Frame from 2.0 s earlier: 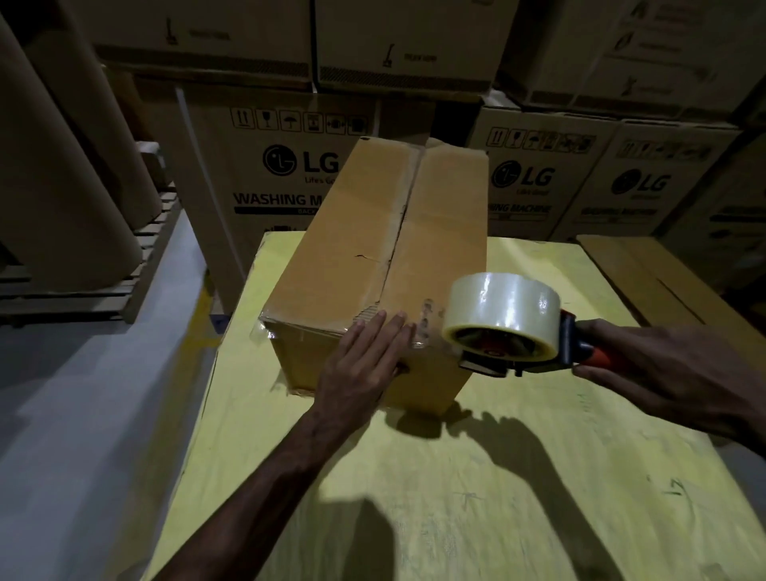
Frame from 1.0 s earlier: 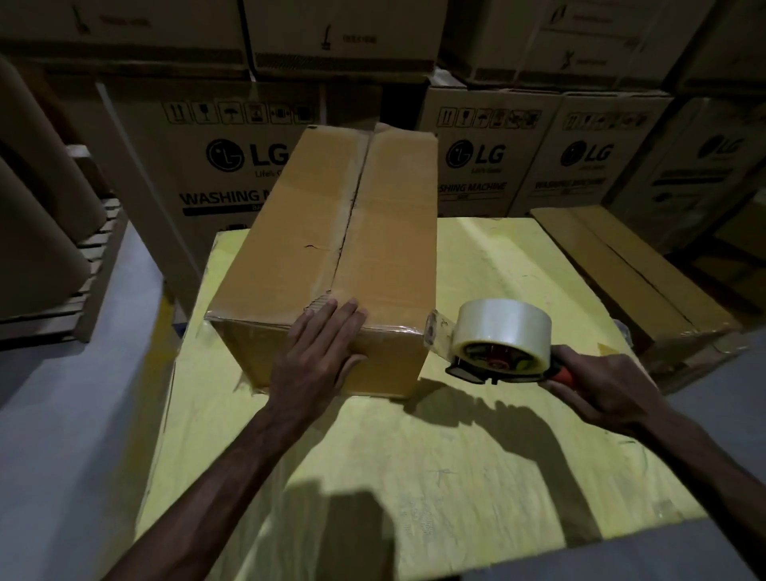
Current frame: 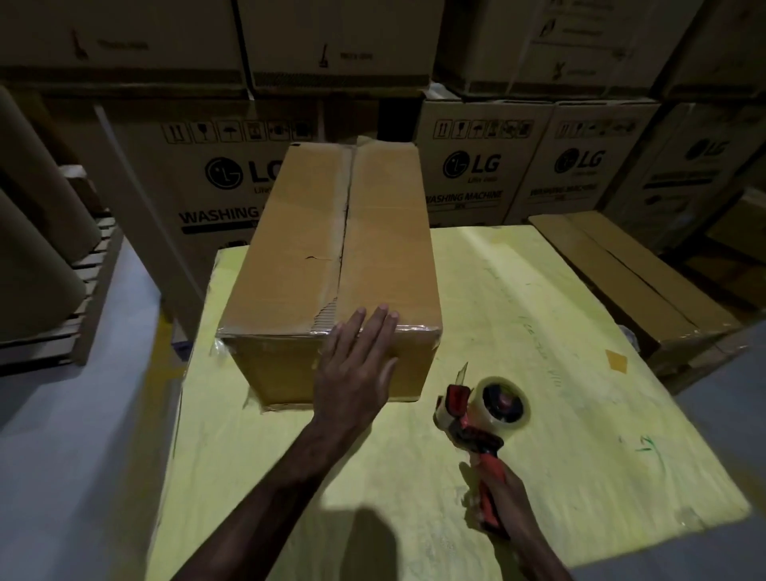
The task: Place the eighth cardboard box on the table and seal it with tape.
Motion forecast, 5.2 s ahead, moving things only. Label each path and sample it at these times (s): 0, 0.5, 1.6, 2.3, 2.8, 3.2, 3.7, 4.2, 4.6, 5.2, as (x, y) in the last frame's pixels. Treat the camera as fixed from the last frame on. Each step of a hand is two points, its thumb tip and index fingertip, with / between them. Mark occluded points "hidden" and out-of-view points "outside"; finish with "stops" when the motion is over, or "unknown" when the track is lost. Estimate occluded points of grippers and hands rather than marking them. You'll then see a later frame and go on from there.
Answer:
brown cardboard box: (340, 266) (338, 273) (331, 268) (331, 268) (331, 268) (331, 268) (331, 268) (332, 268) (332, 269) (303, 283)
red tape dispenser with clear tape: (485, 429) (471, 438) stops
left hand: (391, 358)/(386, 312) (353, 333)/(364, 305) (271, 356)/(280, 291) (324, 321)/(329, 282) (304, 318)/(323, 293) (244, 327)/(257, 291) (300, 339)/(255, 294) (333, 345)/(302, 293) (340, 367)/(302, 297) (169, 273)/(158, 270)
right hand: (473, 463)/(469, 472) (456, 332)/(423, 296) (397, 342)/(394, 284) (331, 318)/(324, 270) (349, 311)/(335, 274) (410, 310)/(387, 286) (395, 321)/(411, 279) (395, 323)/(410, 279) (388, 319)/(415, 278) (156, 449)/(166, 362)

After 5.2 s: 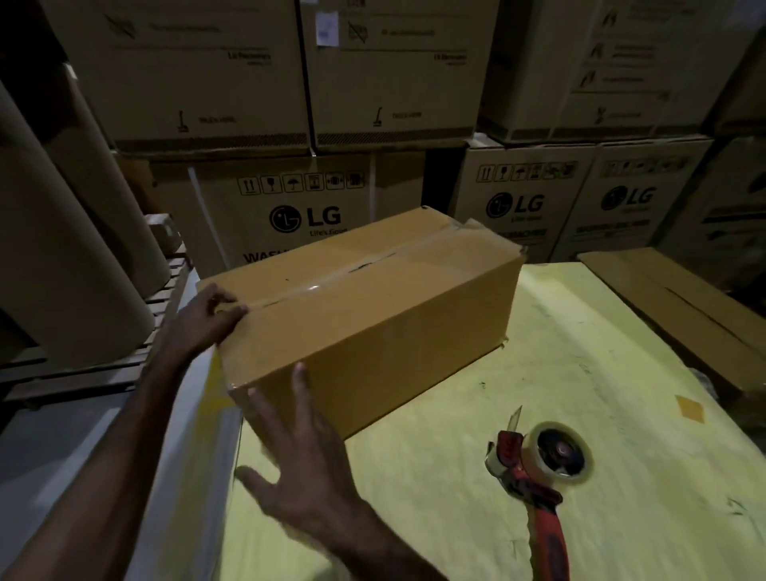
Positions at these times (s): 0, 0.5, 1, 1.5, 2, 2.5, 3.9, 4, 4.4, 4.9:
brown cardboard box: (365, 317) (360, 319) (357, 314) (360, 316) (356, 310) (382, 314) stops
red tape dispenser with clear tape: (542, 477) (542, 477) (542, 477) (542, 477) (542, 477) (542, 477) (546, 505) (538, 511) (531, 506) (493, 485)
left hand: (247, 307)/(237, 304) (375, 403)/(331, 350) (303, 332)/(276, 303) (314, 302)/(282, 287) (447, 406)/(420, 342) (362, 380)/(351, 346) (456, 447)/(466, 486) (469, 449)/(477, 495) (460, 499)/(478, 515) (423, 519)/(435, 507)
right hand: (238, 467)/(252, 386) (456, 264)/(470, 247) (469, 302)/(493, 286) (351, 355)/(393, 330) (454, 289)/(467, 293) (449, 366)/(466, 354) (542, 560)/(578, 548) (543, 573)/(580, 549) (553, 563)/(578, 522) (518, 527)/(543, 479)

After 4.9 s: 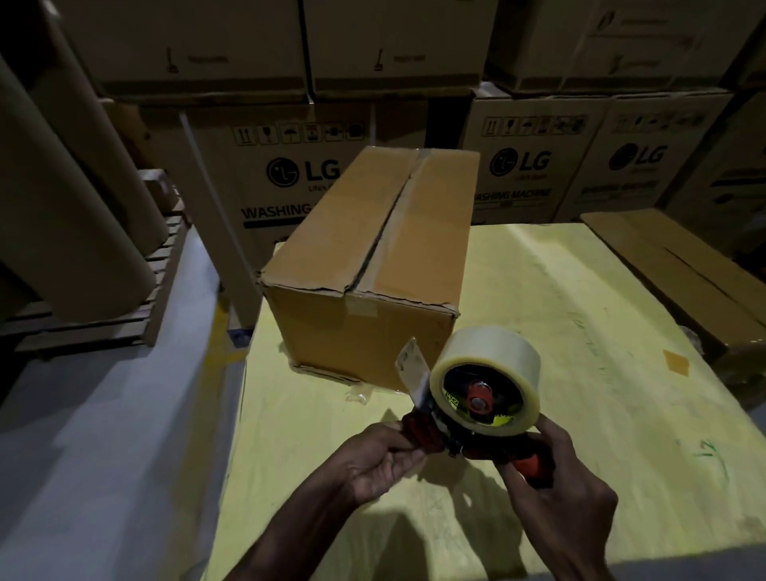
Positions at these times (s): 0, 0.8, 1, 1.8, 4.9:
red tape dispenser with clear tape: (479, 405) (353, 295) (312, 241) (350, 236) (416, 266)
left hand: (414, 449)/(426, 438) (306, 342)/(320, 341) (277, 286)/(285, 287) (250, 263)/(251, 262) (382, 347)/(367, 300)
right hand: (501, 450)/(527, 409) (390, 359)/(408, 331) (367, 306)/(383, 277) (379, 281)/(409, 264) (474, 307)/(488, 280)

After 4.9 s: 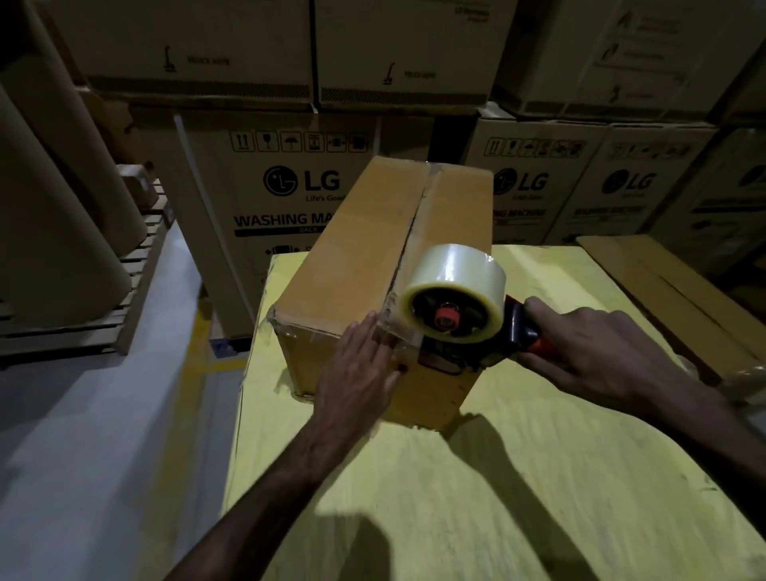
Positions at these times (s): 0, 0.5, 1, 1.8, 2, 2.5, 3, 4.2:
brown cardboard box: (389, 281) (389, 281) (389, 281) (389, 281) (389, 281) (389, 281) (389, 278) (400, 263)
red tape dispenser with clear tape: (461, 315) (495, 323) (526, 330) (591, 370) (584, 384) (536, 404) (495, 410) (488, 461)

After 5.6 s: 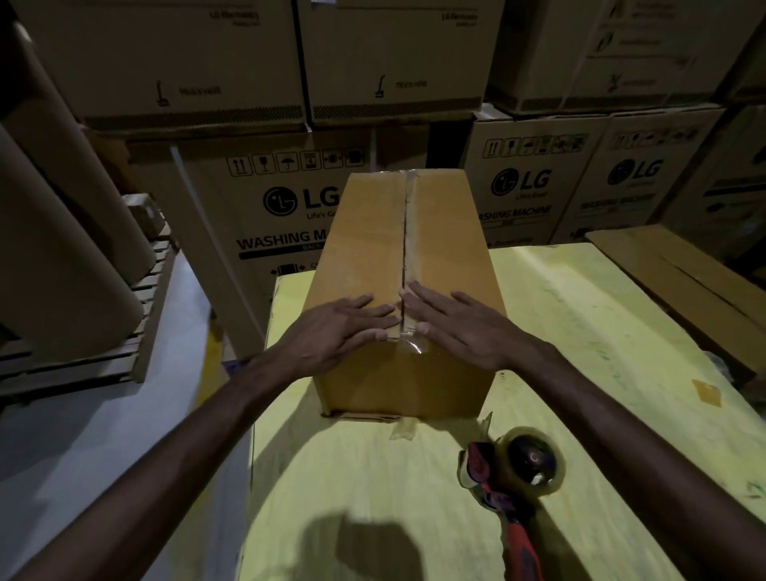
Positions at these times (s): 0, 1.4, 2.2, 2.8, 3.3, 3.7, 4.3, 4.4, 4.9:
brown cardboard box: (405, 287) (405, 287) (405, 287) (405, 292) (400, 295) (405, 282) outside outside outside
left hand: (380, 331)/(398, 312) (394, 342)/(391, 314) (328, 343)/(340, 309) (355, 374)/(323, 309) (311, 288)/(343, 302) (331, 314)/(340, 320) (605, 348)/(599, 336) (745, 386)/(708, 357) outside
right hand: (420, 325)/(404, 289) (416, 340)/(409, 296) (471, 351)/(456, 308) (457, 367)/(491, 300) (482, 302)/(463, 319) (497, 320)/(475, 324) outside outside outside

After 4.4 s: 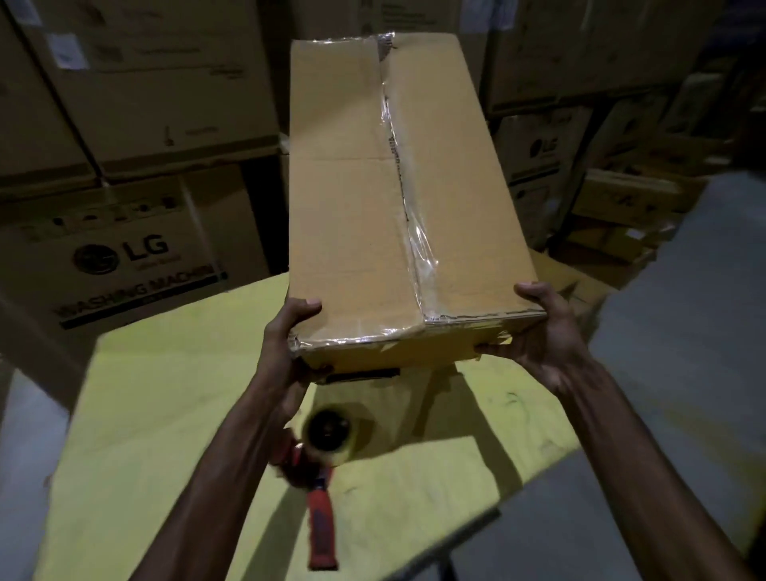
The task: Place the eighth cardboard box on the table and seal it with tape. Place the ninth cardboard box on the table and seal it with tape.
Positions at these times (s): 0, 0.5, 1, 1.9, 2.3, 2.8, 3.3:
brown cardboard box: (401, 210) (679, 230) (718, 204) (608, 193) (589, 216) (589, 216) (592, 210)
left hand: (323, 306)/(335, 295) (619, 292)/(598, 292) (667, 240)/(637, 244) (617, 207)/(574, 222) (594, 233)/(548, 251) (586, 246)/(557, 239) (585, 244)/(561, 238)
right hand: (513, 285)/(496, 285) outside/(758, 310) outside (651, 198)/(636, 209) (627, 223)/(621, 228) (632, 221)/(613, 236) (605, 225)/(600, 212)

